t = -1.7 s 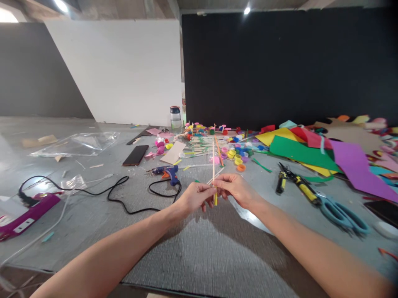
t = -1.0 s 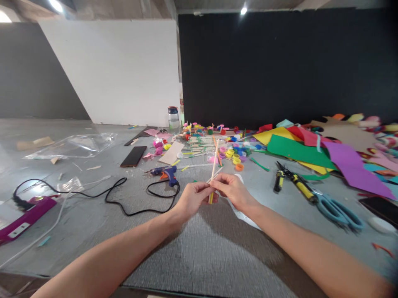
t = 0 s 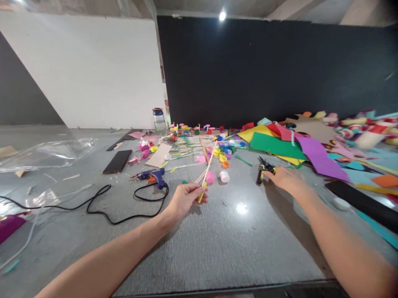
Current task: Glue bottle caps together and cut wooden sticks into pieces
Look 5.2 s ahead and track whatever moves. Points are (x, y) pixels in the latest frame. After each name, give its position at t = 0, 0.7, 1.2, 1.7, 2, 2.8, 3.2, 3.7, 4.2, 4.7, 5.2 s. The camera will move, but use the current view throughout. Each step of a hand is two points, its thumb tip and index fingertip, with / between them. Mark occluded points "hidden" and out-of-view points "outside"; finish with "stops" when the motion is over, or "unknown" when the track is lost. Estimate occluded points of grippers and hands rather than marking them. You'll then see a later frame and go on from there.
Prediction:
wooden stick: (208, 168) (206, 166) (206, 167) (220, 168) (222, 169) (224, 169) (207, 157) (213, 162) (222, 170) stops
short yellow straw piece: (202, 194) (202, 194) (201, 195) (210, 200) (211, 199) (208, 207) (205, 193) (207, 197) (212, 204) stops
black and yellow snips: (269, 171) (264, 169) (266, 160) (232, 183) (227, 187) (229, 197) (231, 190) (239, 192) (238, 197) stops
left hand: (209, 188)/(207, 193) (209, 187)/(208, 192) (209, 188)/(207, 194) (218, 195)/(221, 200) (218, 197)/(223, 199) (217, 198)/(223, 203) (211, 189)/(216, 196) (214, 189)/(215, 196) (220, 197)/(221, 204) stops
right hand: (264, 171)/(275, 175) (265, 174)/(269, 170) (269, 163)/(267, 164) (238, 182)/(240, 186) (234, 192)/(227, 187) (223, 215)/(212, 213) (227, 204)/(217, 202) (238, 201)/(235, 186) (237, 204)/(234, 203) stops

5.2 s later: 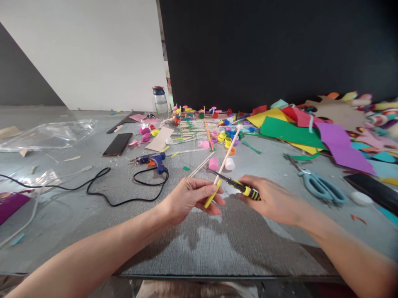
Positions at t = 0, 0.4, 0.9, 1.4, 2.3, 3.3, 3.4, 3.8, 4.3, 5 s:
wooden stick: (226, 159) (227, 159) (225, 159) (226, 160) (223, 160) (219, 162) (218, 161) (219, 162) (217, 160) (252, 164)
short yellow straw piece: (213, 195) (213, 195) (213, 194) (209, 192) (208, 191) (218, 231) stops
black and yellow snips: (242, 188) (243, 187) (240, 187) (239, 186) (236, 184) (232, 185) (232, 185) (233, 185) (234, 184) (249, 188)
left hand: (222, 187)/(223, 194) (223, 188)/(224, 195) (222, 187)/(224, 195) (221, 187)/(219, 196) (218, 183)/(217, 190) (215, 181)/(212, 185) (214, 180)/(212, 185) (214, 182)/(211, 187) (212, 178)/(209, 183) (210, 185)/(214, 188)
right hand: (240, 195)/(237, 193) (239, 196)/(239, 194) (236, 193)/(240, 195) (239, 191)/(237, 191) (242, 190)/(237, 185) (237, 192)/(237, 187) (237, 192)/(237, 188) (237, 192)/(237, 188) (238, 188)/(236, 184) (249, 195)/(249, 181)

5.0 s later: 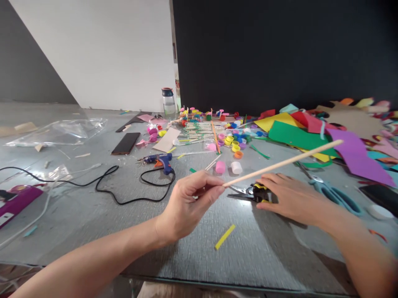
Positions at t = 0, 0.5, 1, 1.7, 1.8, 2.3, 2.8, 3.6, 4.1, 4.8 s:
wooden stick: (267, 170) (230, 193) (229, 189) (223, 184) (224, 185) (231, 189) (238, 205) (228, 192) (210, 167) (214, 172)
black and yellow snips: (257, 194) (272, 194) (272, 194) (272, 194) (272, 194) (272, 194) (272, 194) (272, 194) (260, 194) (251, 191)
left hand: (222, 189)/(226, 192) (228, 197)/(230, 198) (225, 191)/(222, 199) (222, 184)/(224, 189) (224, 186)/(226, 190) (233, 193)/(230, 195) (241, 210)/(241, 208) (226, 195)/(232, 195) (211, 169)/(209, 176) (217, 171)/(213, 175)
right hand: (257, 200)/(258, 186) (237, 194)/(234, 196) (232, 190)/(234, 198) (238, 187)/(234, 192) (238, 185)/(232, 189) (240, 192)/(238, 197) (246, 206)/(241, 208) (262, 175)/(255, 176) (264, 203)/(261, 191) (260, 201)/(249, 187)

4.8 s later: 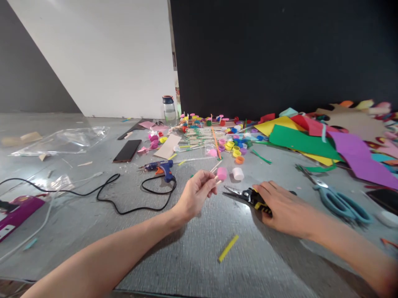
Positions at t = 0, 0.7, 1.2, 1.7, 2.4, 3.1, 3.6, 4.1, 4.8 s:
wooden stick: (216, 180) (225, 191) (226, 193) (227, 196) (228, 200) (227, 208) (230, 207) stops
black and yellow snips: (255, 199) (253, 198) (253, 198) (254, 199) (259, 202) (259, 206) stops
left hand: (219, 179)/(216, 183) (230, 187)/(227, 192) (231, 188)/(230, 200) (233, 188)/(232, 199) (234, 194)/(233, 206) (236, 204)/(236, 215) (235, 203)/(230, 210) (234, 202)/(228, 208) (238, 204)/(231, 211)
right hand: (265, 209)/(252, 194) (257, 204)/(247, 187) (257, 204)/(249, 188) (256, 207)/(247, 192) (259, 209)/(249, 192) (262, 212)/(252, 201) (259, 215)/(250, 197) (259, 214)/(250, 196) (263, 212)/(254, 201)

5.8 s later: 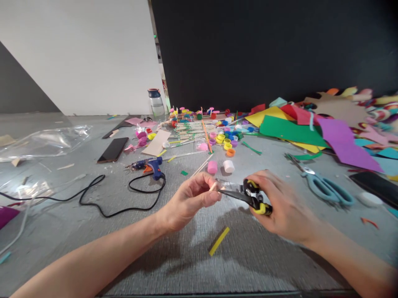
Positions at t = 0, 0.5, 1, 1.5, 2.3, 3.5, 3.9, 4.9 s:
black and yellow snips: (252, 196) (252, 196) (251, 198) (249, 198) (249, 197) (248, 199) (251, 183) (254, 201)
right hand: (252, 202)/(245, 184) (252, 203)/(245, 188) (253, 204)/(246, 193) (249, 208)/(241, 190) (250, 204)/(243, 187) (249, 206)/(242, 192) (249, 194)/(246, 182) (256, 207)/(247, 189)

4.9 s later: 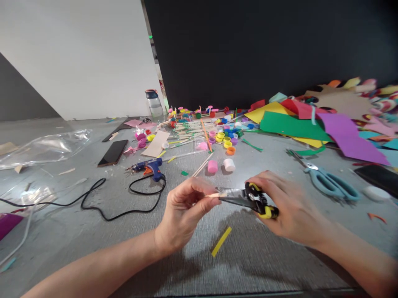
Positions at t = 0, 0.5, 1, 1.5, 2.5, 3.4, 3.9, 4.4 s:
wooden stick: (213, 195) (214, 199) (214, 196) (216, 195) (209, 185) (214, 182) (215, 186) (213, 181)
black and yellow snips: (255, 199) (255, 200) (255, 198) (257, 193) (254, 180) (251, 190) (250, 195) (249, 185)
left hand: (222, 201)/(215, 201) (218, 199)/(217, 204) (217, 198)/(216, 200) (217, 196)/(218, 198) (213, 200)/(207, 213) (215, 184)/(217, 189) (219, 190)/(223, 199) (214, 183)/(218, 185)
right hand: (257, 206)/(248, 188) (256, 204)/(248, 191) (254, 204)/(246, 185) (259, 198)/(252, 188) (258, 187)/(253, 177) (250, 197)/(244, 180) (250, 199)/(243, 185) (248, 193)/(245, 180)

